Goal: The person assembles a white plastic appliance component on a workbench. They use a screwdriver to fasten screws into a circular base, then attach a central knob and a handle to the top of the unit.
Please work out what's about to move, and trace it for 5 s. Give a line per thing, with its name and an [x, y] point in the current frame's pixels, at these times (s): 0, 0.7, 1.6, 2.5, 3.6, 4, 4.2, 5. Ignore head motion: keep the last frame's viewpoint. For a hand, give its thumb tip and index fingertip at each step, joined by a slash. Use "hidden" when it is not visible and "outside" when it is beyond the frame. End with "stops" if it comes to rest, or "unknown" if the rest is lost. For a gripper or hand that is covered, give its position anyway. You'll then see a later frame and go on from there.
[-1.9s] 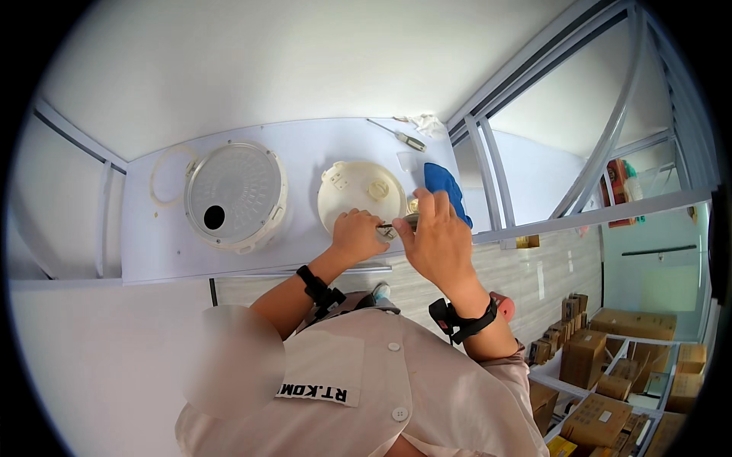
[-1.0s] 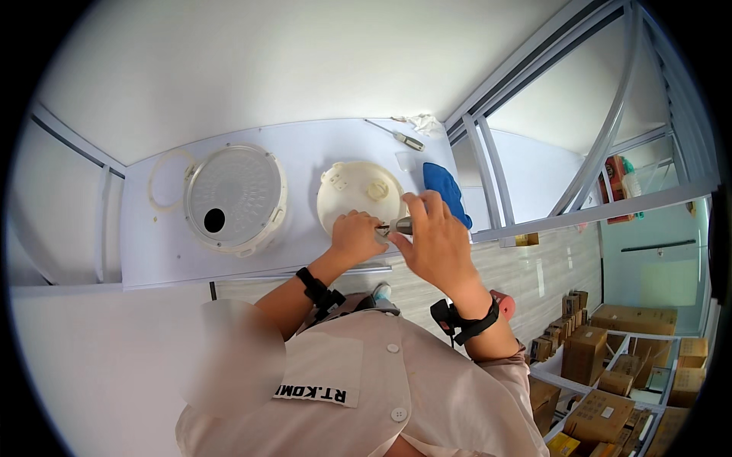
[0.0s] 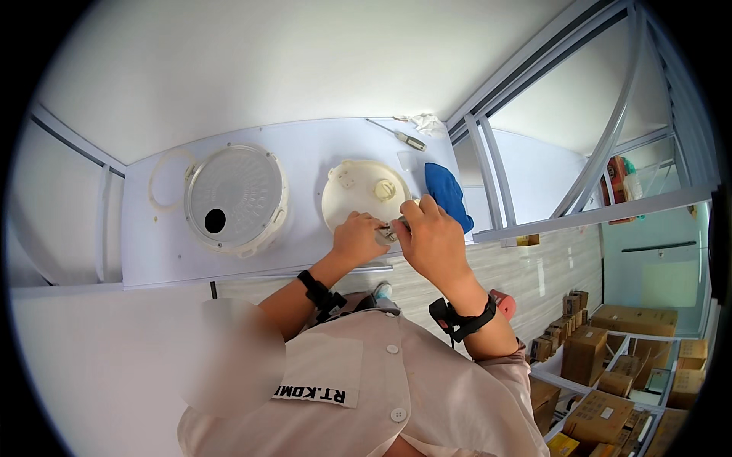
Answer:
large gray and white screwdriver: [400, 224] [406, 223] [476, 198] [487, 231] [492, 224] [483, 220] [482, 216] [419, 208]
small metal screw: hidden hidden hidden hidden [414, 218] [395, 221] [397, 232] [368, 224]
left hand: [387, 244]/[382, 231] [385, 246]/[381, 228] [381, 237]/[378, 218] [401, 241]/[399, 239] [401, 222]/[402, 216] [389, 224]/[391, 219] [395, 235]/[394, 231] [372, 249]/[368, 223]
right hand: [397, 223]/[408, 217] [400, 227]/[409, 211] [480, 203]/[491, 190] [491, 239]/[505, 224] [508, 231]/[517, 218] [502, 227]/[505, 214] [497, 218]/[500, 202] [420, 211]/[423, 198]

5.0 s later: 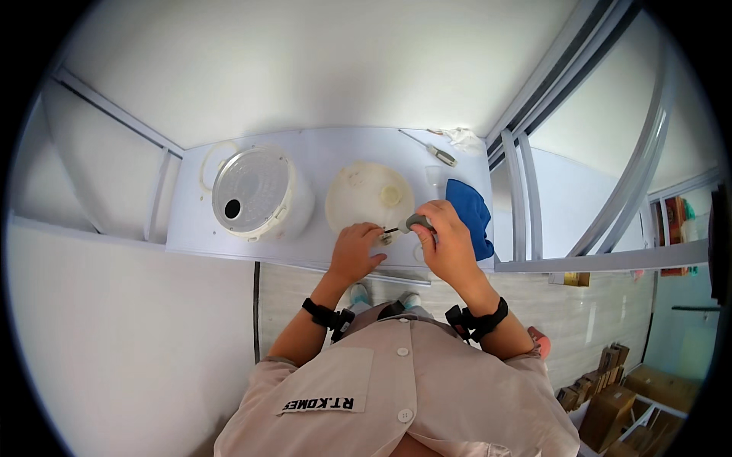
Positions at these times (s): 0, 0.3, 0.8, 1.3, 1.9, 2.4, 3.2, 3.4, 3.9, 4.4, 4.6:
large gray and white screwdriver: [414, 223] [410, 223] [399, 226] [392, 225] [392, 228] [403, 234] stops
left hand: [383, 258]/[382, 233] [380, 254]/[381, 233] [380, 252]/[380, 234] [380, 252]/[384, 234] [392, 251]/[388, 242] [398, 252]/[394, 240] stops
right hand: [416, 227]/[419, 213] [409, 227]/[411, 212] [388, 235]/[394, 219] [377, 231]/[396, 216] [386, 236]/[397, 216] [395, 234]/[408, 215] [400, 229]/[411, 215] [397, 233]/[406, 214] [411, 240]/[414, 211] [414, 235]/[414, 205] [399, 234]/[401, 213]

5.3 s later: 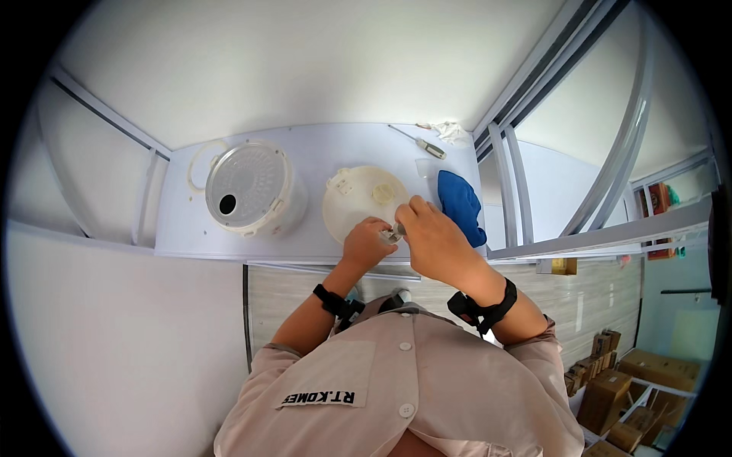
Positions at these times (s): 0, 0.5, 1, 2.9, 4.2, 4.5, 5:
large gray and white screwdriver: [399, 227] [399, 223] [432, 202] [481, 226] [480, 219] [469, 213] [459, 211]
left hand: [393, 247]/[389, 231] [391, 248]/[388, 232] [361, 250]/[371, 228] [418, 244]/[417, 239] [384, 211]/[388, 205] [378, 206]/[388, 206] [378, 212]/[384, 210]
right hand: [405, 237]/[405, 221] [399, 227]/[402, 213] [428, 206]/[436, 189] [486, 232]/[496, 217] [493, 228]/[506, 211] [492, 221]/[505, 202] [479, 215]/[486, 193]

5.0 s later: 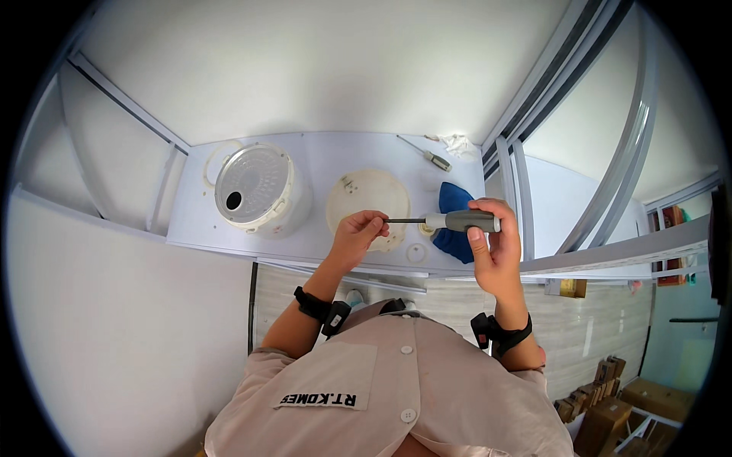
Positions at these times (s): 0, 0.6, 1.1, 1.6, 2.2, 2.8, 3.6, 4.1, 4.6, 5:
large gray and white screwdriver: [450, 221] [436, 217] [423, 217] [410, 215] [411, 223] [417, 229] [418, 230] [413, 232] [408, 230] [417, 229]
left hand: [378, 219]/[384, 217] [383, 241]/[393, 226] [387, 248]/[393, 223] [394, 257]/[393, 222] [392, 257]/[394, 227] [398, 258]/[393, 227] stops
right hand: [470, 226]/[478, 204] [443, 219]/[450, 203] [429, 218]/[435, 202] [410, 220]/[413, 202] [399, 223]/[419, 210] [419, 240]/[429, 218] [416, 232]/[429, 222] [410, 236]/[423, 220] [407, 232]/[416, 214] [413, 231]/[426, 209]

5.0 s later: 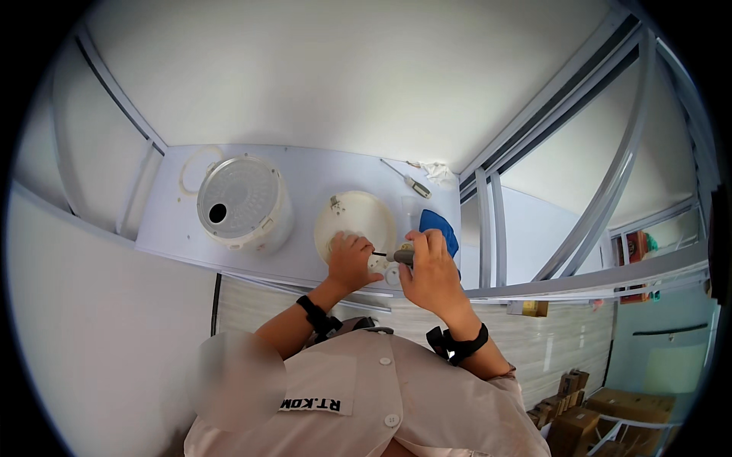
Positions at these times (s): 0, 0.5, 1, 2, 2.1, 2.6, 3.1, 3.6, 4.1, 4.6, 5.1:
large gray and white screwdriver: [403, 256] [404, 258] [405, 253] [403, 259] [403, 259] [431, 259] [458, 263] [462, 259] [450, 249] [431, 252] [424, 259]
small metal screw: hidden hidden hidden hidden hidden hidden hidden hidden [368, 229] [357, 232] [353, 234]
left hand: [378, 277]/[372, 251] [379, 277]/[372, 250] [380, 277]/[373, 251] [381, 277]/[373, 252] [381, 277]/[373, 252] [379, 272]/[370, 248] [393, 270]/[391, 271] [397, 268]/[395, 266] [361, 232]/[364, 226] [349, 233]/[354, 230] [345, 230]/[350, 230]
right hand: [399, 257]/[413, 237] [401, 260]/[416, 245] [407, 257]/[417, 241] [404, 268]/[413, 253] [402, 268]/[413, 254] [436, 262]/[449, 256] [468, 277]/[478, 265] [470, 272]/[480, 258] [473, 257]/[472, 247] [460, 258]/[457, 249] [447, 269]/[449, 258]

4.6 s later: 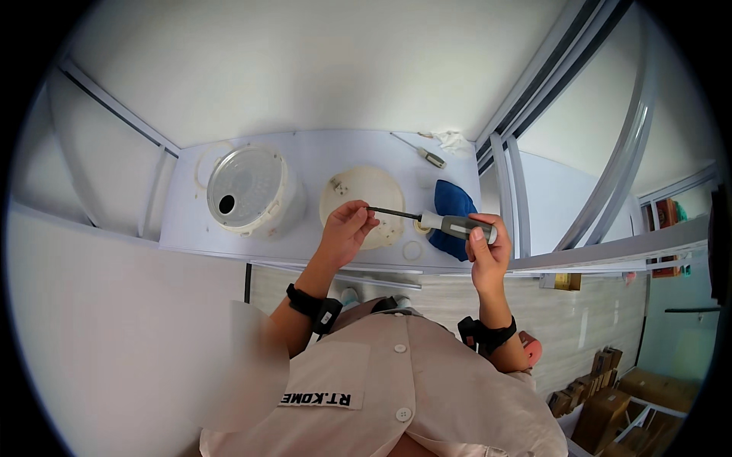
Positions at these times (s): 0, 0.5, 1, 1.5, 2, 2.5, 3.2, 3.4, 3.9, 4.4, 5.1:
large gray and white screwdriver: [443, 223] [435, 230] [440, 237] [443, 242] [439, 243] [427, 229] [405, 225] [402, 223] [407, 219] [402, 223] [410, 231]
small metal screw: [368, 208] [364, 210] [371, 216] [376, 218] [372, 213] [387, 232] hidden hidden hidden hidden hidden
left hand: [360, 210]/[364, 206] [356, 207]/[361, 206] [363, 211]/[369, 212] [369, 216]/[375, 216] [365, 213]/[369, 212] [383, 257]/[385, 230] [378, 258]/[381, 228] [378, 257]/[384, 226] [382, 255]/[386, 220] [383, 255]/[387, 222] [387, 255]/[385, 215]
right hand: [473, 228]/[471, 218] [459, 240]/[463, 228] [463, 249]/[469, 234] [462, 258]/[467, 243] [461, 246]/[463, 254] [432, 215]/[446, 218] [391, 221]/[413, 218] [386, 222]/[410, 217] [393, 217]/[417, 214] [390, 225]/[412, 218] [405, 235]/[420, 223]

